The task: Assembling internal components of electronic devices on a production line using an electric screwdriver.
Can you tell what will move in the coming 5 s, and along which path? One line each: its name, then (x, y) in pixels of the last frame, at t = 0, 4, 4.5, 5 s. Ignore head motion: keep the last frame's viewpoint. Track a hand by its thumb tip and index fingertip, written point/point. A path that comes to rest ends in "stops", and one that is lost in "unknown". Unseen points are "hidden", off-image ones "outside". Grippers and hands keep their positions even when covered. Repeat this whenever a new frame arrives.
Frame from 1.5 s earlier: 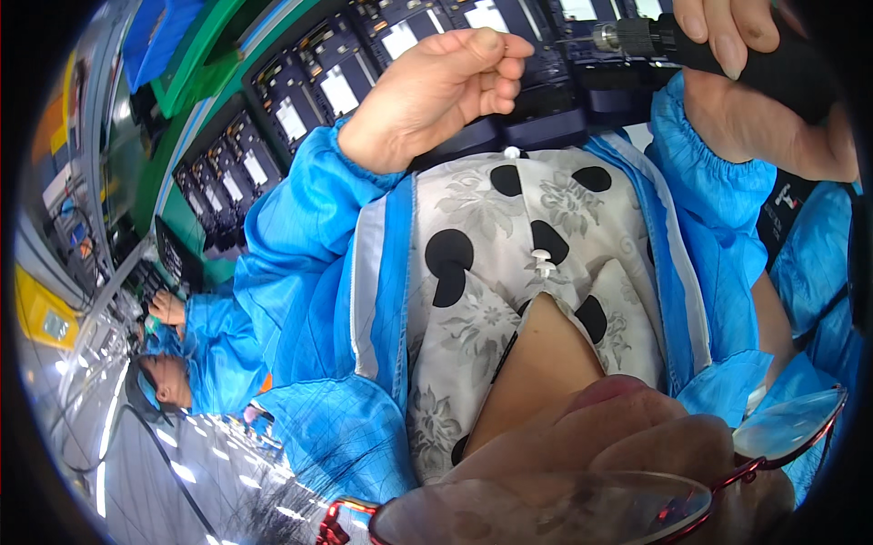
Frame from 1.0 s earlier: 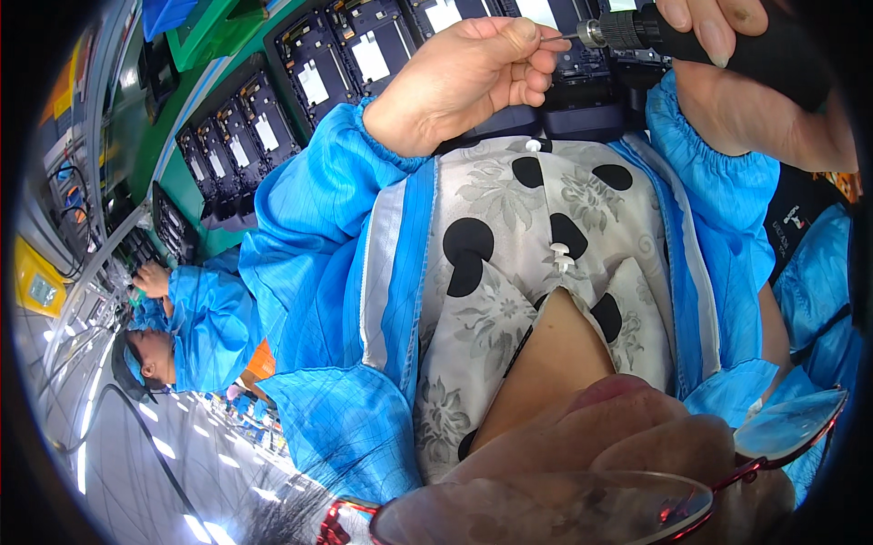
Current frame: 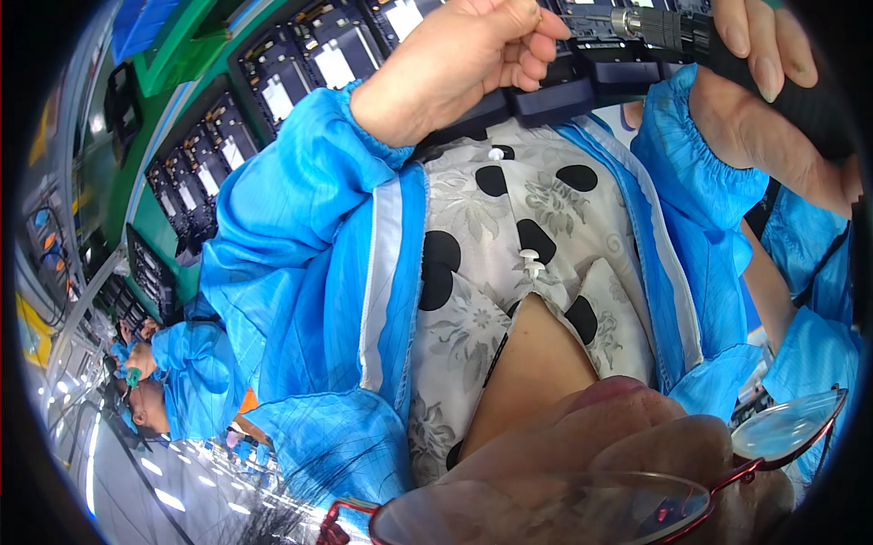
left hand: (529, 0)/(557, 36) (579, 39)/(574, 29) (555, 24)/outside (550, 25)/(554, 6)

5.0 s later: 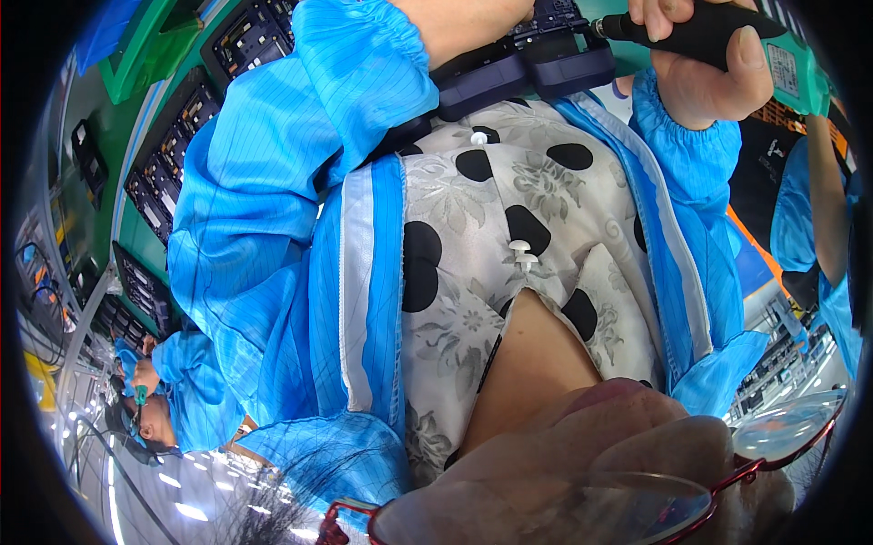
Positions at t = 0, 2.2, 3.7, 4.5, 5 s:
black and green electric screwdriver: (712, 35) hidden outside outside (645, 10)
left hand: (522, 3)/outside outside outside/(471, 22) (447, 11)/(473, 15) (371, 8)/(400, 10)

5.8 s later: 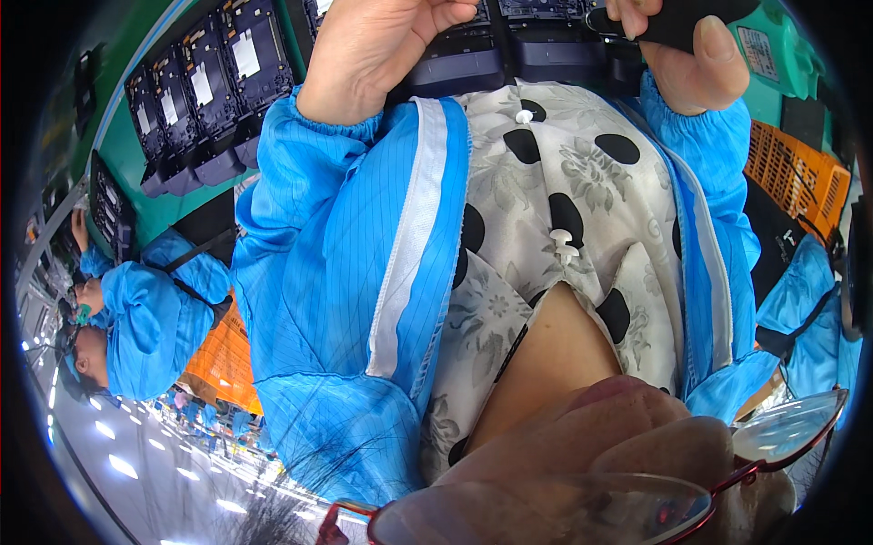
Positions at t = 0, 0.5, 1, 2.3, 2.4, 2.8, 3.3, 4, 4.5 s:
black and green electric screwdriver: (696, 19) (760, 3) hidden outside outside outside outside outside outside
left hand: outside outside outside outside outside outside outside outside outside/(344, 0)

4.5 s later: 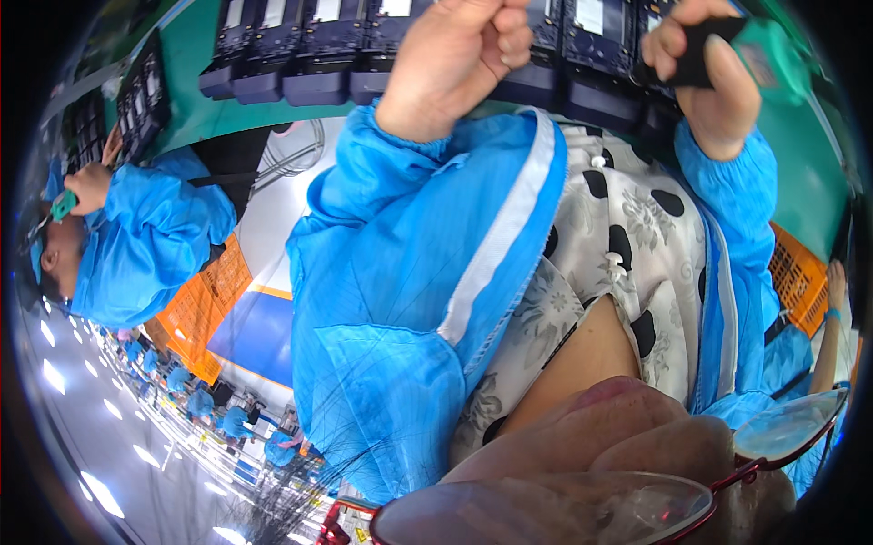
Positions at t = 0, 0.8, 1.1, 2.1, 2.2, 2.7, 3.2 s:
black and green electric screwdriver: (716, 52) (776, 24) (779, 47) (771, 47) (770, 47) (761, 52) (684, 42)
left hand: outside/(514, 2) outside/(544, 21) outside/(555, 34) (528, 7)/(549, 35) (527, 6)/(549, 37) (525, 7)/(549, 32) outside

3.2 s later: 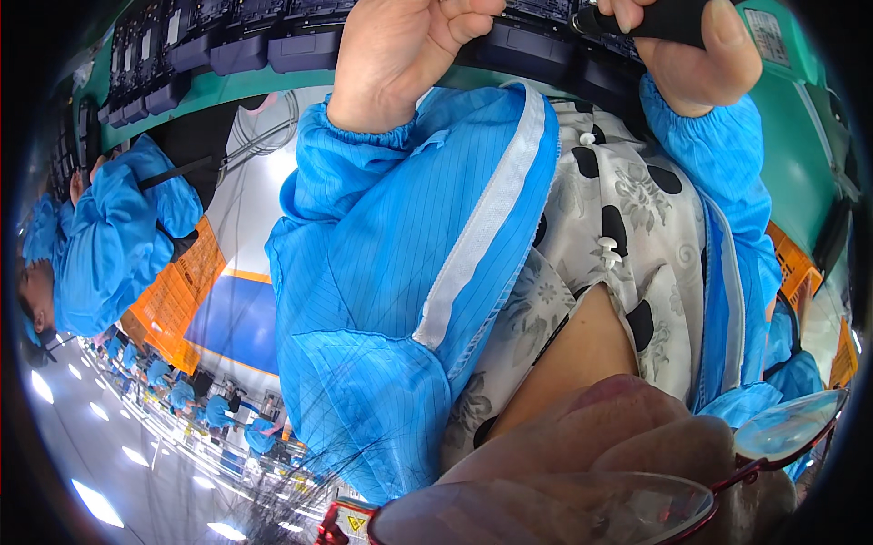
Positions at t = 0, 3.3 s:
black and green electric screwdriver: (689, 19) outside
left hand: outside (315, 48)/(331, 18)

